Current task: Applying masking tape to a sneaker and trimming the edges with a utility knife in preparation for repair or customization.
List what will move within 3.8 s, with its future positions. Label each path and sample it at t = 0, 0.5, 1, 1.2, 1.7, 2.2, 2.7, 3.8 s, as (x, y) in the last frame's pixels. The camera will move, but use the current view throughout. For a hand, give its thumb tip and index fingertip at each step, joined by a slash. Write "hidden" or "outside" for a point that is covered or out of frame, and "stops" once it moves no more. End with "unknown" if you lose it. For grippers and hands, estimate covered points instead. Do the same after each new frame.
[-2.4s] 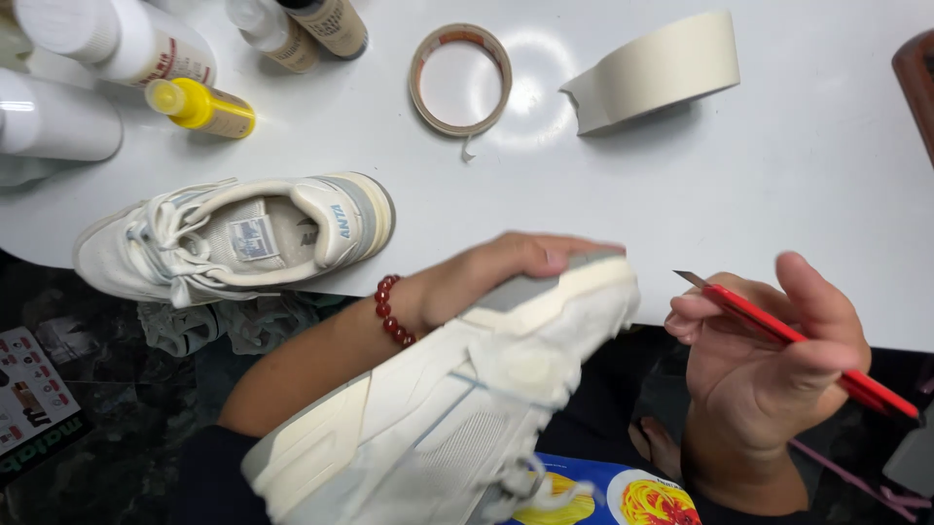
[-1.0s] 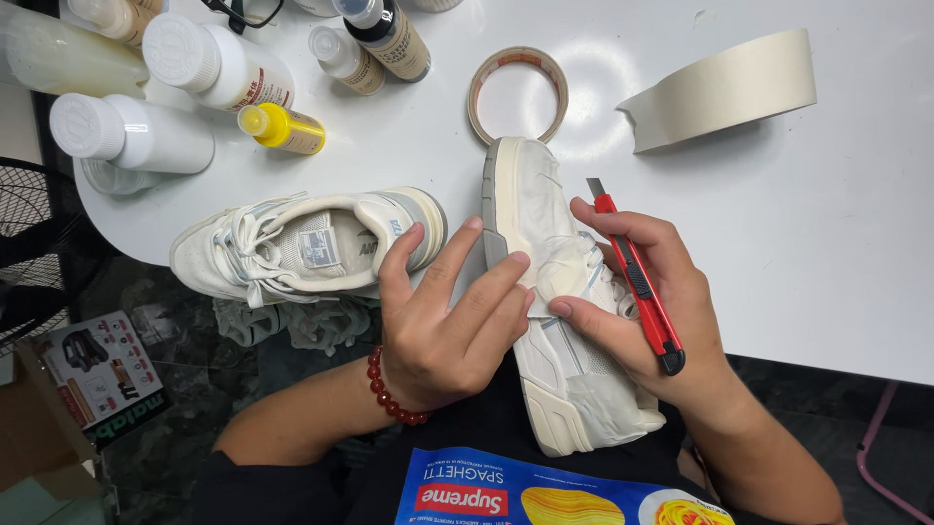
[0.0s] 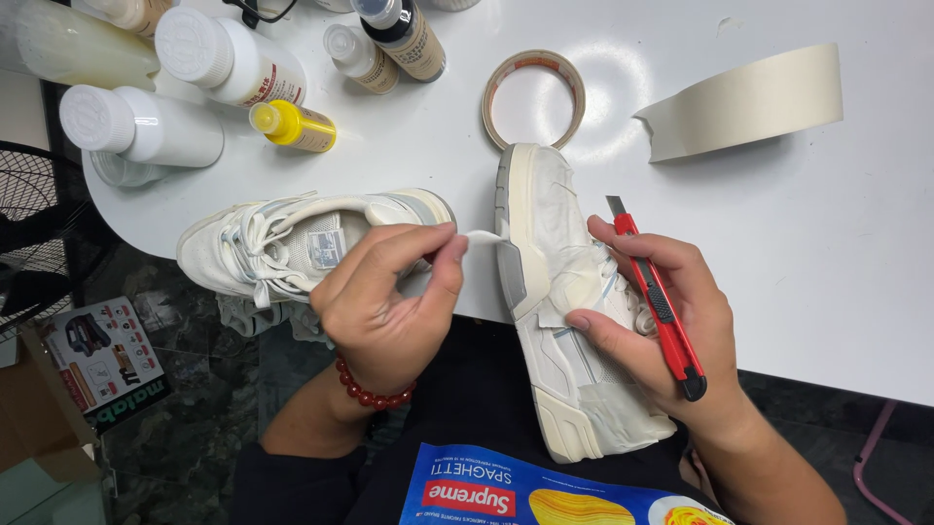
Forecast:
red utility knife: (657, 299) (660, 303) (659, 307) (660, 308) (657, 312) (647, 317) (687, 346) (619, 435)
thin strip of masking tape: (483, 238) (472, 213) (461, 190) (457, 181) (483, 162) (511, 141) (542, 118) (580, 181)
left hand: (459, 237)/(442, 223) (405, 200)/(418, 175) (447, 195)/(447, 158) (457, 204)/(433, 200) (532, 277)/(539, 233) (520, 281)/(563, 230) (528, 235)/(505, 134) (573, 305)/(532, 186)
right hand: (576, 324)/(618, 243) (580, 326)/(618, 247) (579, 326)/(616, 251) (581, 327)/(618, 251) (579, 331)/(616, 254) (571, 336)/(609, 257) (678, 349)/(664, 255) (586, 421)/(587, 390)

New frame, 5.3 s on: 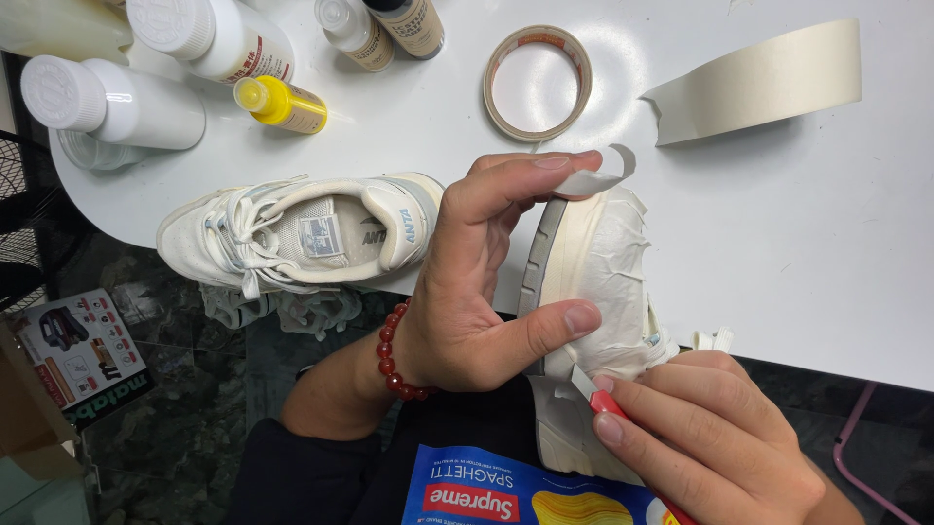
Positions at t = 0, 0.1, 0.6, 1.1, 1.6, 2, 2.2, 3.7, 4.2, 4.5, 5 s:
white sneaker covered in masking tape: (591, 327) (590, 327) (589, 331) (590, 332) (591, 331) (594, 330) (595, 330) (601, 341) stops
red utility knife: (636, 452) (636, 452) (630, 453) (634, 453) (635, 456) (638, 456) (638, 455) (616, 438) (612, 432) (613, 431) (619, 427)
thin strip of masking tape: (601, 178) (601, 178) (604, 184) (604, 184) (604, 184) (601, 180) (602, 179) (617, 206) stops
left hand: (585, 313)/(545, 186) (585, 315)/(546, 183) (587, 316)/(547, 188) (588, 317)/(548, 191) (588, 320)/(549, 189) (582, 314)/(543, 187) (583, 315)/(543, 188) (557, 322)/(552, 208) stops
right hand: (601, 438)/(602, 403) (603, 440)/(605, 401) (597, 439)/(597, 400) (602, 444)/(599, 402) (602, 442)/(604, 404) (603, 443)/(605, 405) (604, 443)/(606, 405) (589, 448)/(605, 427) (581, 438)/(590, 422) (578, 443)/(591, 421) (591, 445)/(608, 419)

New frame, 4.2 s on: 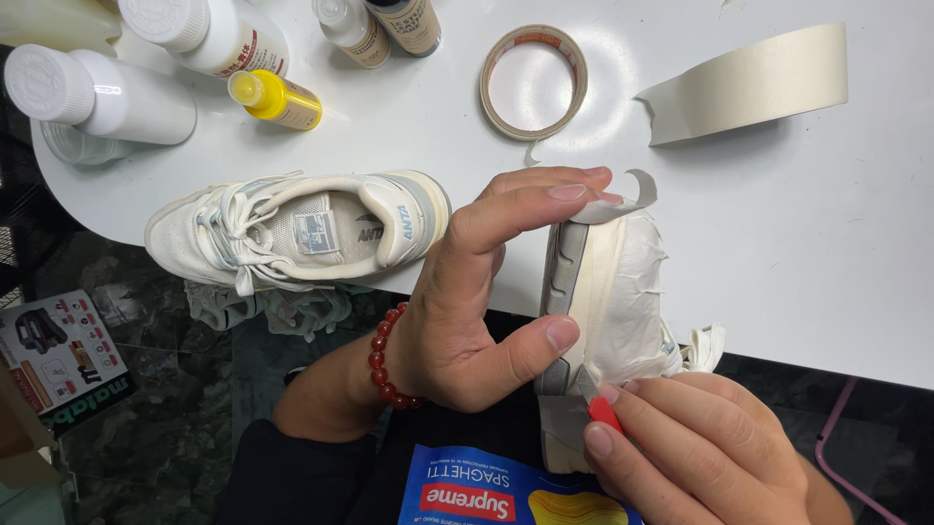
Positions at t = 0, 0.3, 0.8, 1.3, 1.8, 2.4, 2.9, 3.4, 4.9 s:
white sneaker covered in masking tape: (606, 338) (607, 339) (608, 340) (613, 341) (603, 327) (614, 333) (628, 332) (625, 335) (594, 328)
red utility knife: (614, 429) (616, 428) (622, 424) (773, 451) (717, 341) (722, 342) (733, 349) (733, 360) (743, 329)
thin strip of masking tape: (620, 206) (624, 205) (623, 205) (642, 220) hidden hidden hidden (571, 418) (464, 237)
left hand: (562, 323)/(553, 209) (564, 321)/(557, 208) (566, 322)/(555, 208) (567, 354)/(587, 210) (576, 342)/(623, 332) (575, 346)/(599, 359) (611, 365)/(603, 384) (594, 389)/(565, 376) (527, 248)/(466, 215)
right hand: (583, 435)/(593, 419) (580, 441)/(594, 417) (593, 443)/(612, 415) (730, 456)/(742, 386) (636, 328)/(629, 281) (646, 326)/(631, 285) (651, 335)/(640, 290) (647, 344)/(639, 304) (639, 333)/(666, 283)

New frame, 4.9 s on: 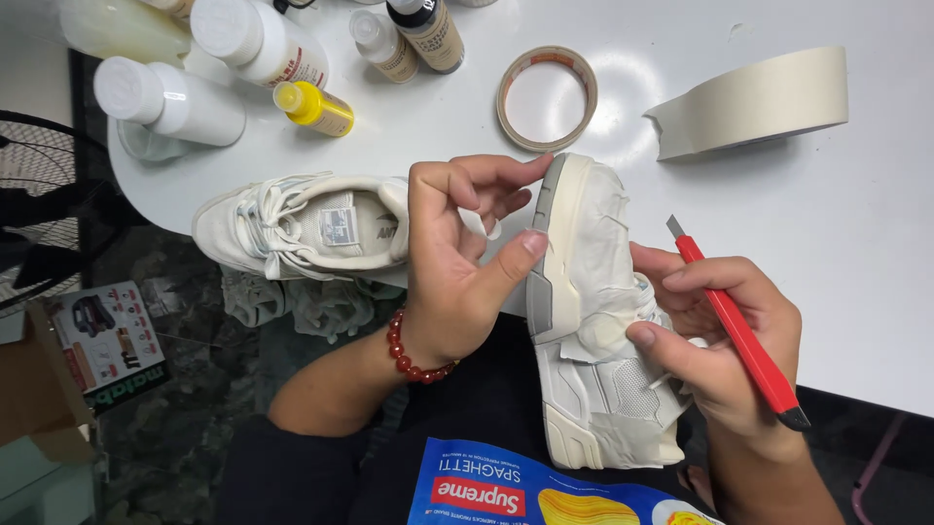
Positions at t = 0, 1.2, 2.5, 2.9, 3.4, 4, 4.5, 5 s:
white sneaker covered in masking tape: (595, 318) (622, 300) (637, 310) (655, 328) (651, 333) (645, 331) (656, 336) (662, 336)
red utility knife: (738, 327) (754, 310) (744, 334) (795, 277) (755, 299) (750, 277) (776, 275) (756, 265)
thin strip of masking tape: (479, 226) (547, 288) (548, 286) (570, 289) (574, 301) (575, 281) (579, 299) (570, 295)
left hand: (535, 239)/(481, 206) (599, 293)/(538, 234) (588, 299)/(531, 239) (608, 310)/(554, 236) (620, 314)/(569, 248) (626, 299)/(574, 238) (628, 318)/(578, 248) (618, 310)/(566, 240)
right hand: (640, 329)/(666, 282) (634, 316)/(695, 236) (625, 332)/(705, 247) (675, 303)/(758, 187) (665, 334)/(724, 225) (667, 334)/(693, 182) (694, 296)/(698, 205) (678, 319)/(693, 187)

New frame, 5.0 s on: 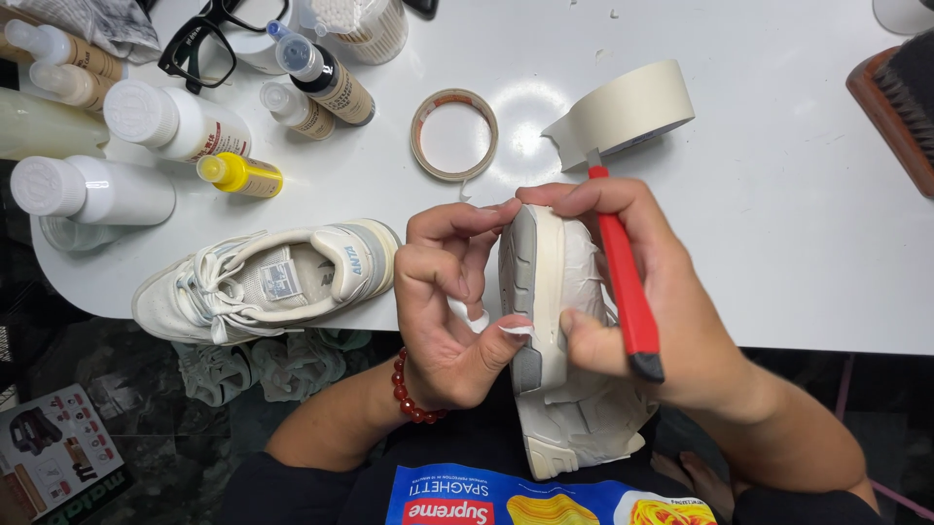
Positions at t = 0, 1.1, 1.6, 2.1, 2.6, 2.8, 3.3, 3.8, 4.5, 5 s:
white sneaker covered in masking tape: (565, 341) (577, 330) (569, 326) (577, 318) (577, 314) (578, 316) (583, 324) (591, 324) (586, 297) (552, 282)
red utility knife: (625, 265) (620, 223) (656, 200) (661, 201) (665, 196) (666, 195) (653, 201) (658, 199) (652, 226) (607, 271)
thin strip of masking tape: (482, 321) (488, 274) (444, 239) (457, 206) (471, 171) hidden hidden hidden (559, 119) (559, 119)
left hand: (525, 326)/(469, 273) (516, 283)/(477, 236) (435, 237)/(462, 226) (452, 199)/(482, 206) (465, 184)/(473, 165) (450, 75)/(478, 75) outside outside (558, 249)/(550, 144) (502, 282)/(507, 167)
right hand: (576, 324)/(563, 209) (575, 242)/(563, 168) (608, 212)/(588, 169) (611, 197)/(595, 168) (616, 191)/(600, 166) (617, 191)/(598, 165) (601, 190)/(581, 169) (609, 190)/(587, 169) (589, 219)/(596, 159) (543, 316)/(587, 161)

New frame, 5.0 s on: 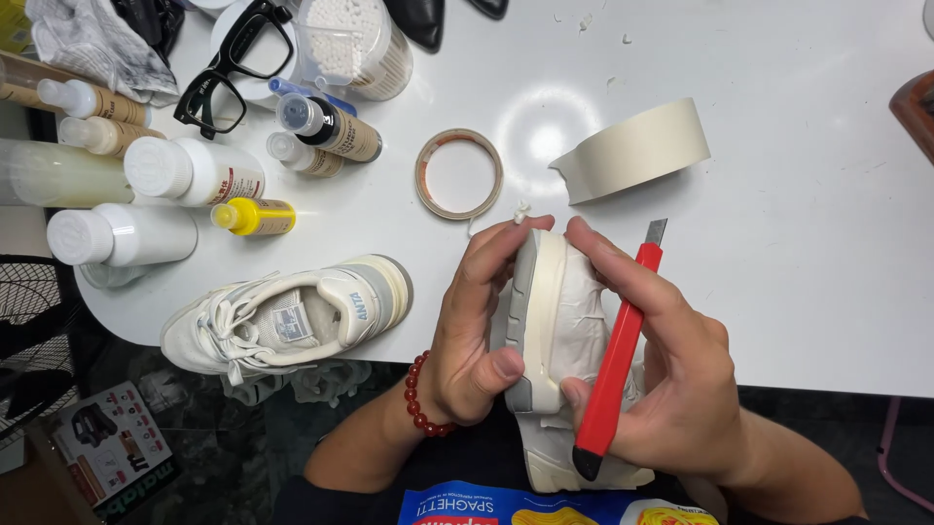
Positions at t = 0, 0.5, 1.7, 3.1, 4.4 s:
white sneaker covered in masking tape: (563, 359) (561, 373) (550, 449) (567, 469) (550, 462)
red utility knife: (620, 350) (611, 340) (627, 401) (617, 373) (662, 421)
left hand: (512, 363)/(519, 232) (528, 147)/(505, 161) (515, 462)/(540, 307) (538, 472)/(541, 321) (500, 387)/(544, 310)
right hand: (555, 387)/(599, 240) (556, 376)/(592, 244) (567, 414)/(594, 298) (572, 424)/(571, 268) (569, 410)/(595, 414)

